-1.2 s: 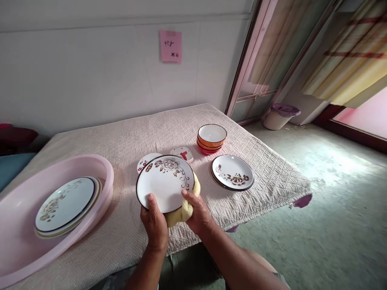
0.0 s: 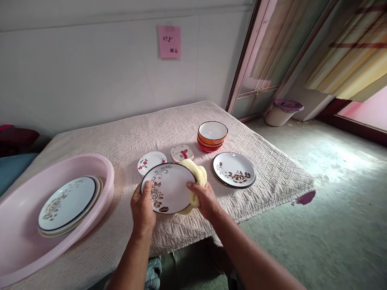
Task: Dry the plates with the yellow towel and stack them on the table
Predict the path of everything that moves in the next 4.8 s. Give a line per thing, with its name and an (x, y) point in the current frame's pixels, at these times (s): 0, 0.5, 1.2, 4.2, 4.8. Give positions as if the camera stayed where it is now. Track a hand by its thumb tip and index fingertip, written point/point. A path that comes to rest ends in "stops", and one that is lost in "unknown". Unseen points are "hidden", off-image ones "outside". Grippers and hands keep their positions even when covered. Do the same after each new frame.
yellow towel: (197, 180) (202, 194) (202, 196) hidden (186, 208)
white floral plate with dark rim: (169, 188) (180, 179) (181, 174) (235, 169) (235, 169)
left hand: (149, 180)/(151, 175) (154, 181)/(157, 175) (161, 181)/(162, 181) (218, 169)/(216, 178) (166, 187)/(167, 187)
right hand: (187, 186)/(184, 177) (198, 184)/(196, 177) (200, 184)/(198, 175) unknown

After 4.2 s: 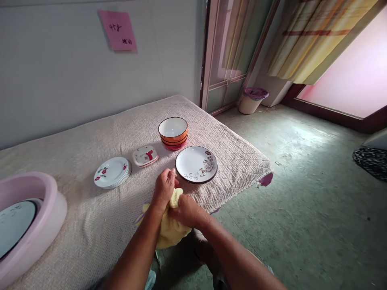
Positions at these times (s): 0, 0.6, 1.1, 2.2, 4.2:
yellow towel: hidden (132, 220) (114, 229) (114, 226) (107, 216)
white floral plate with dark rim: (13, 227) (13, 227) (13, 227) outside hidden
left hand: (176, 169)/(175, 178) (104, 202)/(109, 201) outside outside unknown

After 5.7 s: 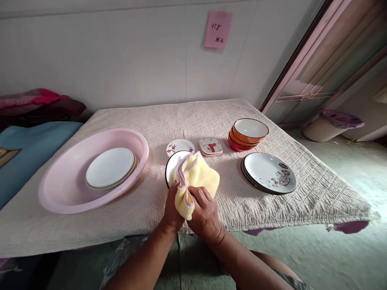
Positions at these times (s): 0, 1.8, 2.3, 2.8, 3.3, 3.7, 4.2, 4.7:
yellow towel: (195, 181) (194, 183) (196, 186) (194, 186) (193, 181) (198, 174) (199, 173) (196, 177)
white floral plate with dark rim: (178, 168) (177, 172) (182, 173) (179, 173) (175, 172) (176, 177) stops
left hand: (175, 179)/(185, 181) (178, 182)/(180, 185) (185, 188)/(182, 191) (186, 188)/(183, 190) (175, 180)/(179, 181) (169, 178)/(176, 173) (171, 181)/(176, 175) (172, 182)/(176, 180)
right hand: (187, 200)/(179, 190) (189, 201)/(183, 195) (187, 203)/(181, 201) (189, 201)/(182, 199) (192, 199)/(185, 192) (197, 193)/(191, 185) (198, 192)/(192, 183) (195, 198)/(187, 189)

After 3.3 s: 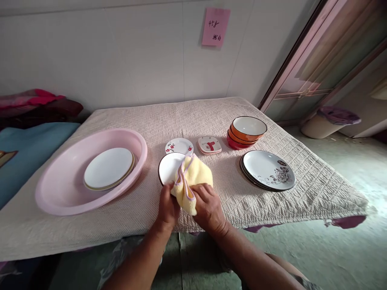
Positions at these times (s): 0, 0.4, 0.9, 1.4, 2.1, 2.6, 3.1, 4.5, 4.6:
yellow towel: (192, 180) (198, 173) (198, 172) (195, 176) (198, 175) (199, 175) (200, 174) (226, 172) (228, 171)
white floral plate with dark rim: (174, 172) (176, 176) (175, 177) (175, 177) (176, 177) (178, 179) (192, 207) (199, 189) (200, 187)
left hand: (174, 179)/(179, 180) (169, 177)/(176, 172) (171, 180)/(175, 174) (172, 181)/(176, 180) (171, 180)/(175, 175) (173, 187)/(175, 185) (193, 199)/(195, 186) (189, 198)/(198, 187) (189, 194)/(196, 186)
right hand: (192, 198)/(185, 191) (197, 192)/(191, 184) (198, 190)/(192, 182) (195, 197)/(187, 188) (198, 194)/(190, 186) (204, 201)/(192, 187) (194, 196)/(189, 180) (219, 181)/(219, 176) (221, 178)/(221, 170)

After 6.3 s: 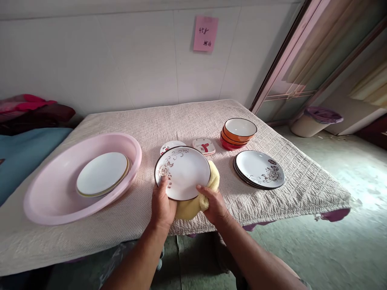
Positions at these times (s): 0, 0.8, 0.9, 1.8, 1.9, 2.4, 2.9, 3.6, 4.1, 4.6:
yellow towel: (210, 184) (208, 186) (202, 194) (209, 190) (209, 186) (200, 205) (212, 200) (206, 212) (199, 208) (208, 215)
white floral plate with dark rim: (183, 172) (180, 182) (176, 177) (185, 188) (183, 186) (187, 173) (189, 187) (189, 181) (184, 178) (191, 183)
left hand: (163, 175)/(168, 166) (163, 172)/(166, 170) (156, 171)/(159, 168) (166, 173)/(169, 180) (162, 171)/(167, 177) (160, 173)/(168, 166) (168, 172)/(174, 168) (161, 169)/(170, 163) (161, 172)/(168, 167) (160, 169)/(171, 166)

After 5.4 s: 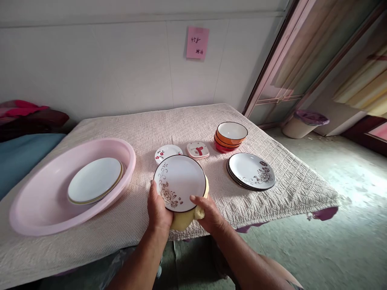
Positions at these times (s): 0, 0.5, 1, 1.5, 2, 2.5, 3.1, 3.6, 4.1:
yellow towel: (190, 216) (202, 220) (197, 213) (203, 193) (185, 193) (200, 188) (192, 206) (206, 204) (194, 209)
white floral plate with dark rim: (180, 183) (187, 190) (186, 179) (173, 179) (180, 174) (172, 179) (172, 174) (186, 176) (184, 169)
left hand: (155, 180)/(164, 174) (162, 175)/(170, 174) (157, 177)/(167, 170) (155, 176)/(162, 171) (173, 181)/(178, 180) (156, 177)/(162, 171) (156, 176)/(164, 169) (167, 176)/(169, 177) (172, 177)/(171, 173)
right hand: (193, 197)/(186, 180) (205, 191)/(197, 182) (202, 191)/(196, 182) (207, 178)/(202, 175) (185, 191)/(183, 180) (202, 182)/(202, 179) (199, 181)/(194, 173) (206, 183)/(204, 173) (198, 185)/(195, 176)

